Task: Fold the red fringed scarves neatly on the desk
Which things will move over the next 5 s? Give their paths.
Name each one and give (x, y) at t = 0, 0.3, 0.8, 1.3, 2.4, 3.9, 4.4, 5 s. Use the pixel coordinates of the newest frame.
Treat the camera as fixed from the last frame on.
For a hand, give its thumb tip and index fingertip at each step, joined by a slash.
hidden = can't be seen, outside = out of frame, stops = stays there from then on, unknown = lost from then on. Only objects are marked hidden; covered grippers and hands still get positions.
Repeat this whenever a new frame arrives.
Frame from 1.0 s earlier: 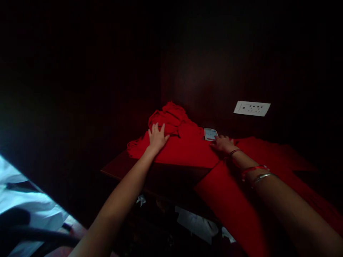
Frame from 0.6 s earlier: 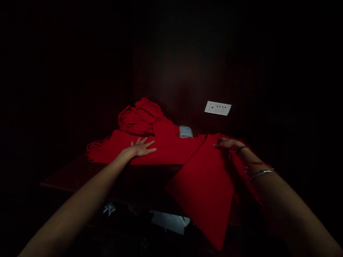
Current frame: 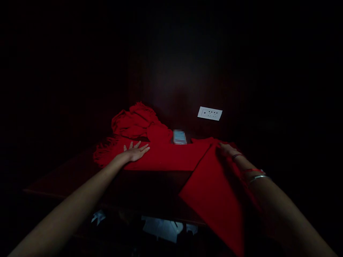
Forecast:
red fringed scarf: (193, 161) (187, 160) (184, 163) (182, 162) (185, 160) (183, 159) stops
left hand: (149, 149)/(147, 144) (136, 146)/(130, 140) (146, 153)/(149, 144) (131, 164)/(136, 157) (148, 166)/(151, 164) (114, 170)/(118, 172) (109, 176)/(115, 176) (142, 148)/(145, 144)
right hand: (219, 148)/(218, 144) (179, 154)/(178, 144) unknown

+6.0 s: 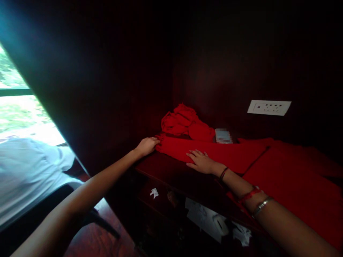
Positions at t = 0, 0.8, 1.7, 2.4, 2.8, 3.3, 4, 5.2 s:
red fringed scarf: (225, 158) (225, 158) (224, 155) (225, 157) (224, 156) (234, 162) (255, 181) (253, 181)
left hand: (155, 145)/(159, 145) (152, 140)/(154, 141) (150, 144)/(158, 142) (171, 144)/(174, 136) (162, 156)/(168, 142) unknown

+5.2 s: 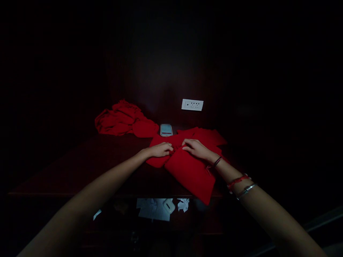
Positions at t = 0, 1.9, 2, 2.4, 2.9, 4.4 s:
red fringed scarf: (183, 161) (186, 156) (185, 156) (184, 156) (183, 156) (196, 158)
left hand: (171, 152)/(172, 156) (172, 149)/(173, 145) (172, 149)/(173, 145) (168, 151)/(172, 150) (183, 152)/(179, 152) (183, 151)/(184, 145)
right hand: (182, 148)/(183, 148) (210, 163)/(209, 165) (210, 165)/(208, 166) (203, 156)/(195, 156) (188, 148)/(188, 149) (244, 144)/(242, 144)

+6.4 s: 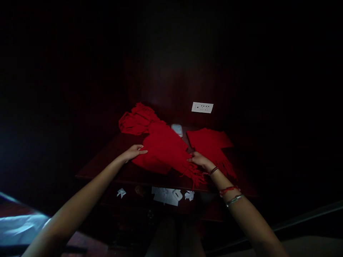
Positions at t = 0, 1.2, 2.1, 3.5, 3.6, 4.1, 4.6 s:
left hand: (148, 151)/(147, 151) (181, 166)/(183, 159) (207, 158)/(206, 152) (202, 142)/(198, 137) (201, 142)/(197, 137) (202, 141)/(199, 136) (206, 149)/(205, 143)

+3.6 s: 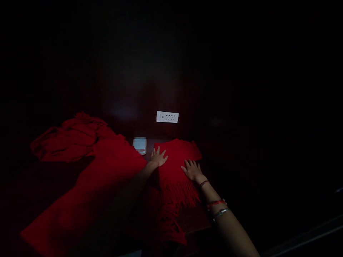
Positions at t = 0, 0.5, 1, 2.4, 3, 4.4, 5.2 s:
red fringed scarf: (110, 186) (110, 186) (110, 186) (110, 186) (115, 184) (114, 193) (121, 197)
left hand: (168, 156)/(165, 150) (169, 155)/(167, 148) (173, 165)/(173, 157) (164, 181)/(168, 173) (94, 174)/(93, 165) (68, 184)/(82, 168) (124, 164)/(120, 166)
right hand: (181, 166)/(185, 160) (181, 165)/(182, 158) (204, 208)/(198, 210) (191, 200)/(185, 203) (139, 194)/(145, 185) (158, 195)/(154, 179) (141, 174)/(146, 164)

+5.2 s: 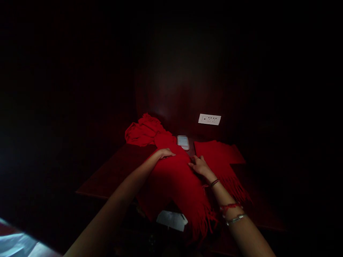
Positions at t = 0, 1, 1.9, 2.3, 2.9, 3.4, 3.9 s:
left hand: (176, 154)/(173, 155) (152, 170)/(150, 159) (161, 169)/(165, 164) (168, 175)/(172, 167) (166, 181)/(171, 172) (177, 159)/(176, 154) (177, 154)/(176, 153)
right hand: (189, 164)/(191, 158) (166, 172)/(164, 162) (189, 179)/(188, 171) (195, 186)/(191, 178) (198, 187)/(191, 181) (192, 191)/(191, 180) (192, 195)/(189, 182)

